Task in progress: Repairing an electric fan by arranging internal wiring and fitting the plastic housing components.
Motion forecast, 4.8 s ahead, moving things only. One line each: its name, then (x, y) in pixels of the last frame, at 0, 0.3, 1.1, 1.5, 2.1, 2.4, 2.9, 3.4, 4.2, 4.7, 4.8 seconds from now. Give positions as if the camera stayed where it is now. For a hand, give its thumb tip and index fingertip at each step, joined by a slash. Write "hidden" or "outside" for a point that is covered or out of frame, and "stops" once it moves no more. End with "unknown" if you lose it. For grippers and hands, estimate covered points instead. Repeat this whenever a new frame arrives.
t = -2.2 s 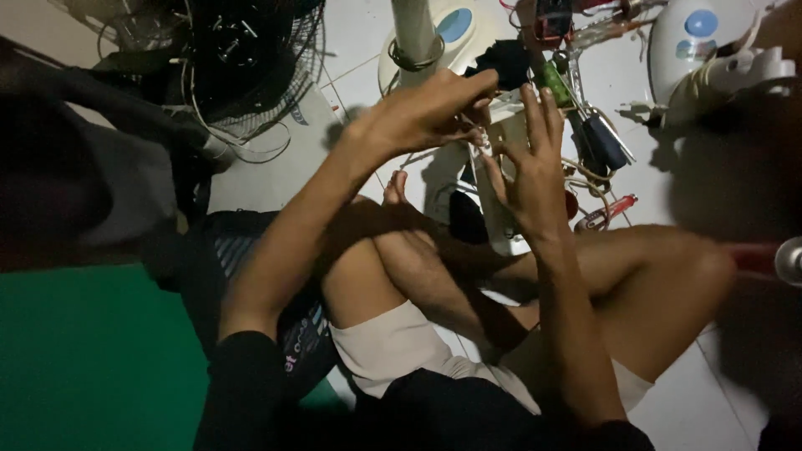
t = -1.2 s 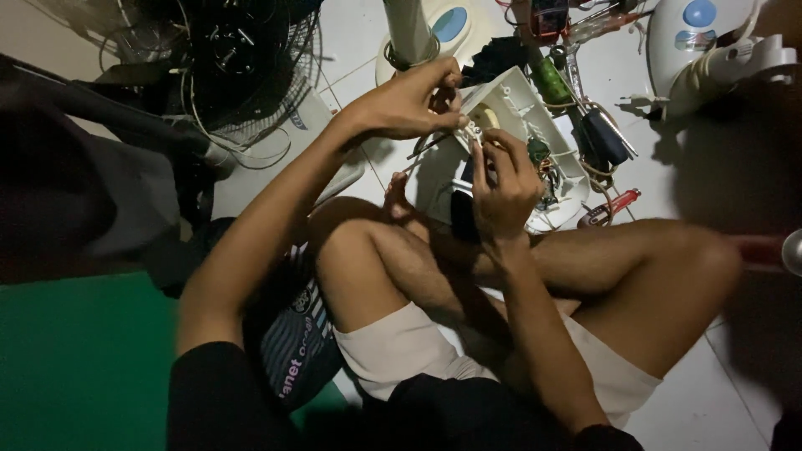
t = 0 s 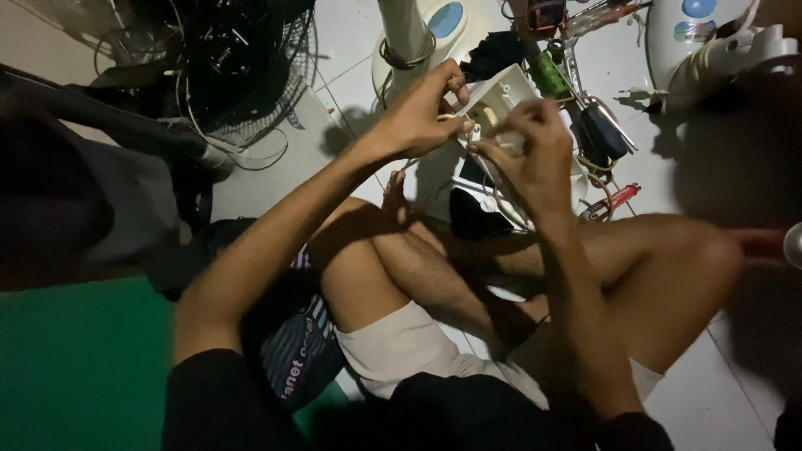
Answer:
white plastic fan housing with wiring: (520, 150) (513, 155) (480, 186) (477, 189) (476, 183) (475, 182) (480, 180) (479, 179) (483, 182) (471, 191) (470, 199)
beige power cord: (459, 119) (456, 120) (462, 103) (461, 108) (453, 101) (459, 101) (461, 96) (455, 98) (460, 108) (452, 101) (451, 104)
left hand: (468, 124)/(462, 97) (467, 126)/(464, 98) (473, 155)/(455, 151) (480, 169)/(454, 160) (466, 154)/(442, 156) (472, 156)/(443, 158) (471, 148)/(436, 157) (462, 152)/(431, 158) (469, 161)/(444, 171) (454, 146)/(429, 165) (452, 148)/(421, 165)
right hand: (472, 149)/(497, 128) (481, 151)/(506, 51) (480, 153)/(518, 122) (479, 163)/(519, 137) (462, 174)/(481, 167) (460, 170)/(474, 161) (464, 165)/(476, 159) (465, 175)/(479, 164) (478, 121)/(484, 123) (508, 129)/(496, 121) (517, 120)/(502, 119)

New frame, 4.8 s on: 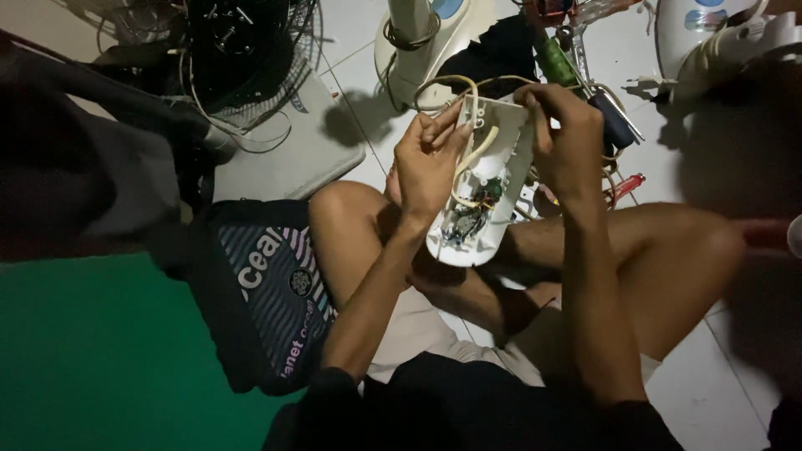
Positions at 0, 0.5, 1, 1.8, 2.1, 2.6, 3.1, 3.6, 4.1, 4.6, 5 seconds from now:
white plastic fan housing with wiring: (481, 179) (492, 191) (503, 194) (509, 191) (507, 188) (493, 192) (491, 195) stops
beige power cord: (466, 80) (476, 87) (480, 95) (476, 94) (470, 91) (476, 90) (468, 96) stops
left hand: (465, 127)/(433, 143) (473, 129)/(436, 147) (482, 133)/(441, 151) (478, 128)/(438, 151) (469, 129)/(435, 155) (467, 142)/(436, 157) (410, 133)/(420, 146) (459, 133)/(457, 118) (469, 140)/(477, 137) (467, 136)/(473, 129) (471, 137)/(472, 129)
right hand: (532, 99)/(518, 97) (483, 158)/(501, 150) (481, 178)/(503, 174) (488, 178)/(493, 187) (479, 175)/(489, 178) (477, 136)/(503, 109) (476, 138)/(499, 114) stops

